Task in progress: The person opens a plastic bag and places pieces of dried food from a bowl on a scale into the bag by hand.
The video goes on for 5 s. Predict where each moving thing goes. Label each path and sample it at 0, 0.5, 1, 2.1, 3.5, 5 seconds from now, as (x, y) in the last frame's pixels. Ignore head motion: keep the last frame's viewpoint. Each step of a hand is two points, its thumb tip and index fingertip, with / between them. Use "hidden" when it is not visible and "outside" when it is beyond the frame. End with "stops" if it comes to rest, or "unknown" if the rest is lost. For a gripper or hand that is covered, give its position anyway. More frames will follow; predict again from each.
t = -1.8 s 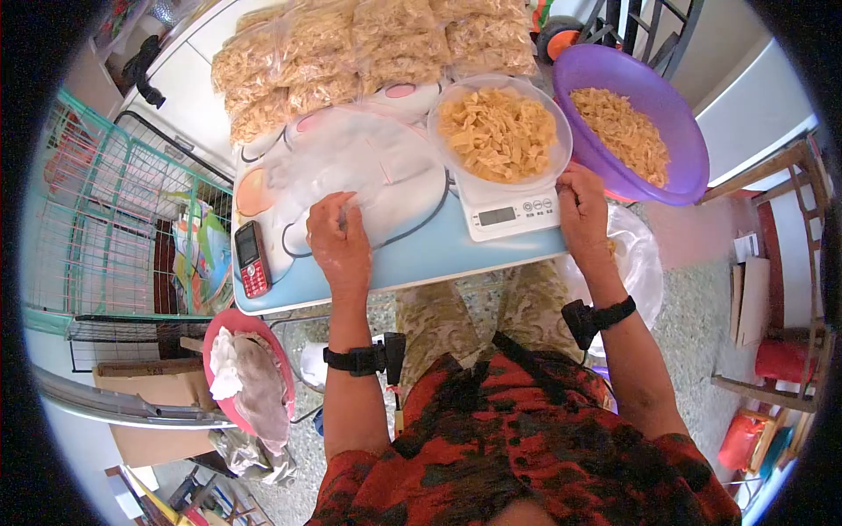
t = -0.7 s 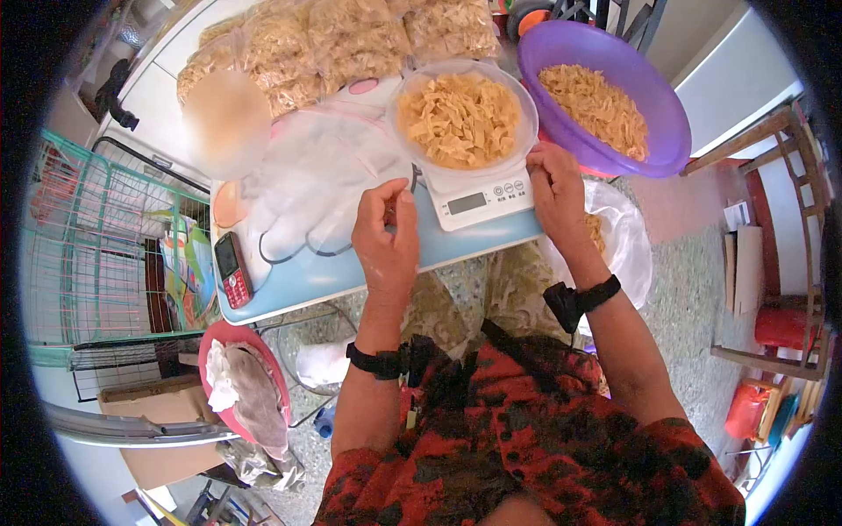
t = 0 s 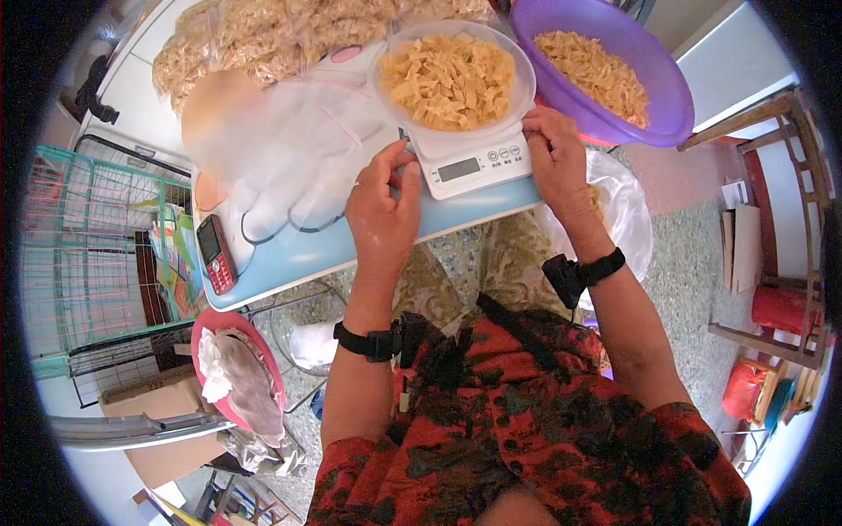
white digital kitchen scale: (471, 154) (472, 145) (471, 131) stops
clear plastic bowl of dried food: (450, 82) (456, 73) (455, 63) stops
left hand: (411, 169)/(403, 149) (436, 182)/(411, 138) (443, 185)/(410, 130) (438, 177)/(412, 128) (417, 171)/(397, 146) (349, 183)/(330, 173)
right hand: (534, 133)/(531, 125) (520, 133)/(528, 122) (499, 150)/(527, 110) (496, 164)/(526, 105) (522, 137)/(543, 96) (384, 228)/(371, 213)

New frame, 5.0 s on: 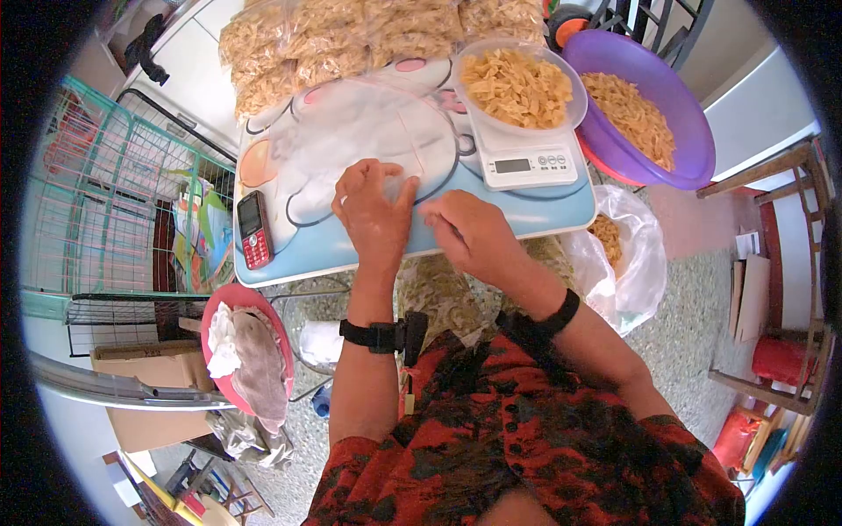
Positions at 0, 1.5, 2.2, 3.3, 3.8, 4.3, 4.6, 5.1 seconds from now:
clear plastic zip bag: (362, 145) (386, 161) (384, 153) (388, 157) (383, 164) (387, 141) stops
left hand: (407, 182)/(391, 169) (414, 214)/(411, 210) (426, 192)/(420, 194) (403, 209)/(409, 195) (379, 202)/(354, 161) (410, 180)/(394, 140) (405, 181)/(392, 145) (417, 161)/(396, 128)
right hand: (439, 226)/(430, 211) (443, 187)/(444, 185) (437, 203)/(445, 182) (440, 201)/(436, 156) (423, 232)/(414, 191) (450, 204)/(443, 170) (445, 201)/(434, 165) (448, 210)/(441, 188)

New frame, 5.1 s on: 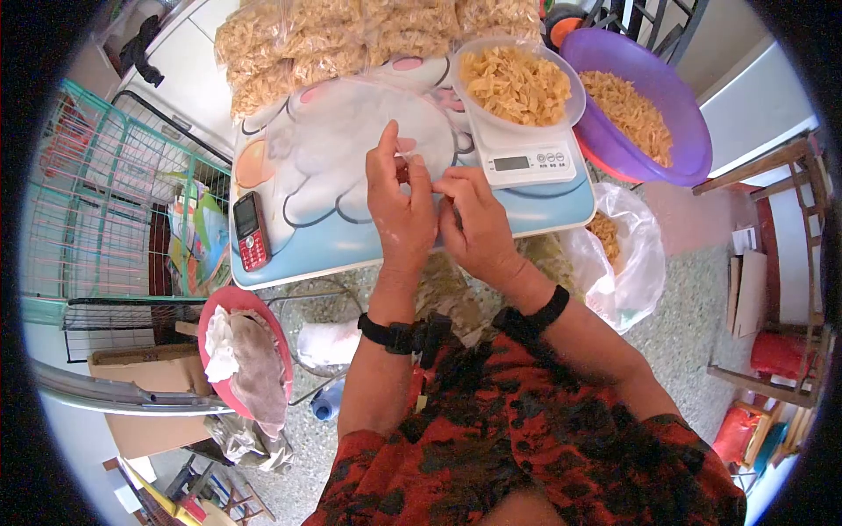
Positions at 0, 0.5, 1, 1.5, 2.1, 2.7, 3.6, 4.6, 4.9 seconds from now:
clear plastic zip bag: (382, 142) (380, 131) (379, 131) (375, 127) (374, 132) (338, 128) (330, 128) (347, 130) (343, 126)
left hand: (417, 159)/(395, 126) (420, 143)/(402, 107) (405, 150)/(396, 114) (398, 148)/(379, 113) (407, 145)/(382, 110) (416, 143)/(362, 112) (310, 122)/(302, 114) (314, 128)/(310, 126) (294, 124)/(295, 127)
right hand: (449, 208)/(442, 185) (456, 196)/(450, 175) (443, 187)/(437, 138) (440, 191)/(428, 148) (473, 181)/(455, 153) (392, 132)/(398, 123) (373, 162)/(362, 141) (387, 159)/(389, 153) (389, 181)/(377, 169)

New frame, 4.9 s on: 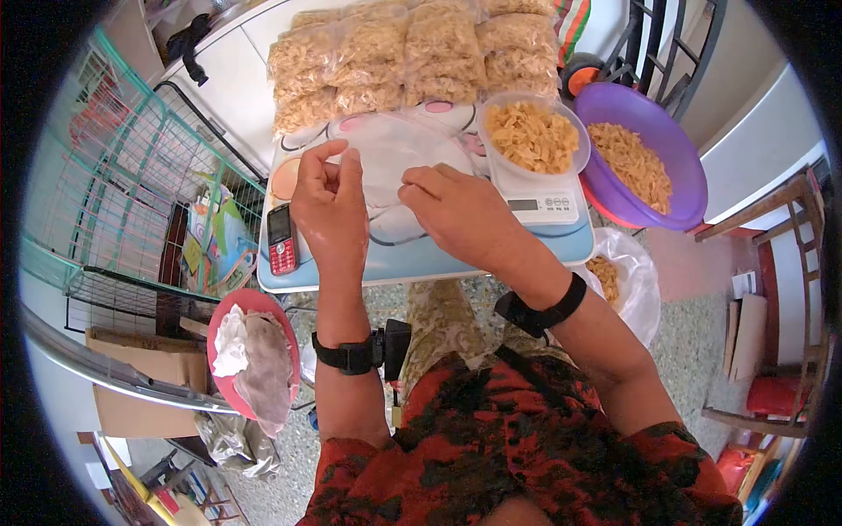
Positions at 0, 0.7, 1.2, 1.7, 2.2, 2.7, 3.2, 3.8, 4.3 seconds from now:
clear plastic zip bag: (392, 158) (390, 154) (394, 164) (405, 153) (421, 172) (424, 171) (438, 175) (407, 186) (403, 177)
left hand: (354, 150)/(352, 152) (358, 146)/(368, 155) (332, 151)/(331, 147) (412, 159)/(414, 160) (402, 144)/(409, 144) (384, 152)/(385, 158) (429, 178)/(427, 184) (363, 195)/(352, 180) (380, 178)/(379, 183)
right hand: (423, 208)/(415, 197) (413, 202)/(398, 184) (438, 250)/(421, 228) (438, 214)/(427, 187) (457, 248)/(448, 226) (464, 249)/(460, 234) (480, 235)/(475, 199) (458, 219)/(453, 194) (444, 205)/(438, 173)

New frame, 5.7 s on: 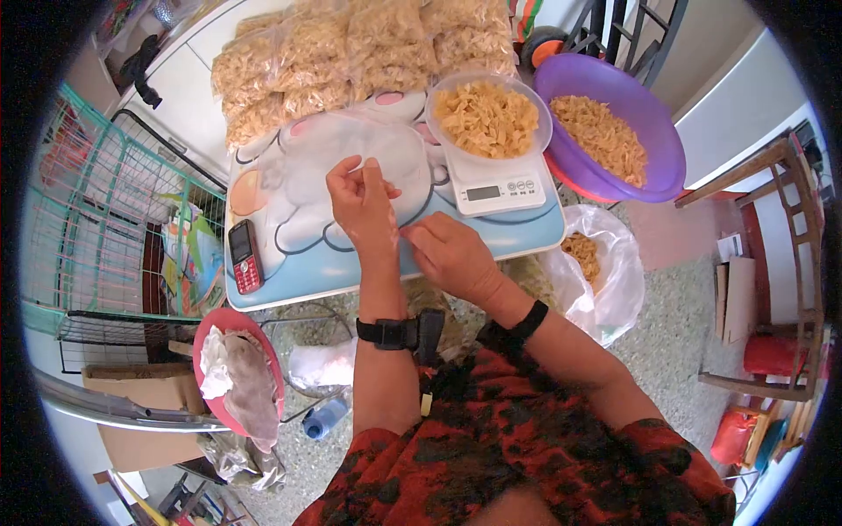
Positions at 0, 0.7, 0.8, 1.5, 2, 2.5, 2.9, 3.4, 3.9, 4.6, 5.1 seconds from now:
clear plastic zip bag: (375, 171) (363, 163) (363, 164) (362, 163) (364, 163) (367, 162) (366, 161) (367, 162) (366, 162) (362, 164) (357, 164)
piece of yellow dried food: hidden hidden hidden hidden hidden hidden (512, 86) (506, 94) (494, 117) (504, 75) (499, 68)
left hand: (371, 159)/(363, 161) (378, 165)/(375, 168) (379, 166)/(376, 169) (379, 165)/(379, 170) (379, 165)/(378, 170) (380, 165)/(379, 169) (379, 164)/(379, 169) (380, 164)/(379, 169) (379, 164)/(378, 169) (374, 165)/(373, 168) (371, 165)/(369, 167)
right hand: (420, 248)/(412, 235) (518, 127)/(522, 110) (507, 117)/(511, 99) (473, 119)/(478, 106) (501, 112)/(504, 89) (497, 132)/(487, 104) (503, 97)/(502, 82) (500, 115)/(499, 93) (504, 125)/(495, 109) (515, 76)/(505, 68) (512, 71)/(506, 62)

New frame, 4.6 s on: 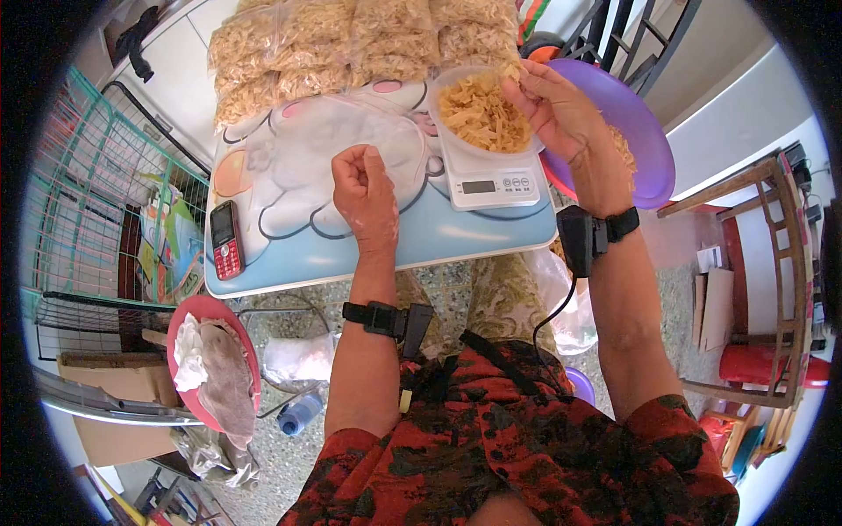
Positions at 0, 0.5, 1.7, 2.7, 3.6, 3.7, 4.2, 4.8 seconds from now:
clear plastic zip bag: (360, 147) (355, 146) (341, 149) (340, 150) (355, 158) (347, 152) (372, 153) (370, 154)
piece of yellow dried food: (513, 71) (510, 63) (385, 171) (389, 154) (371, 164) (370, 165) (394, 171) (393, 171)
left hand: (373, 149)/(371, 153) (370, 148)/(367, 151) (363, 151)/(366, 157) (361, 151)/(361, 155) (320, 149)/(324, 152) (325, 150)/(322, 151) (363, 159)/(359, 162) (362, 161)/(358, 162)
right hand: (524, 72)/(514, 65) (523, 68)/(517, 58) (394, 168)/(388, 159) (391, 158)/(385, 146) (474, 121)/(461, 102) (514, 109)/(510, 92) (488, 115)/(490, 90) (474, 111)/(481, 100)

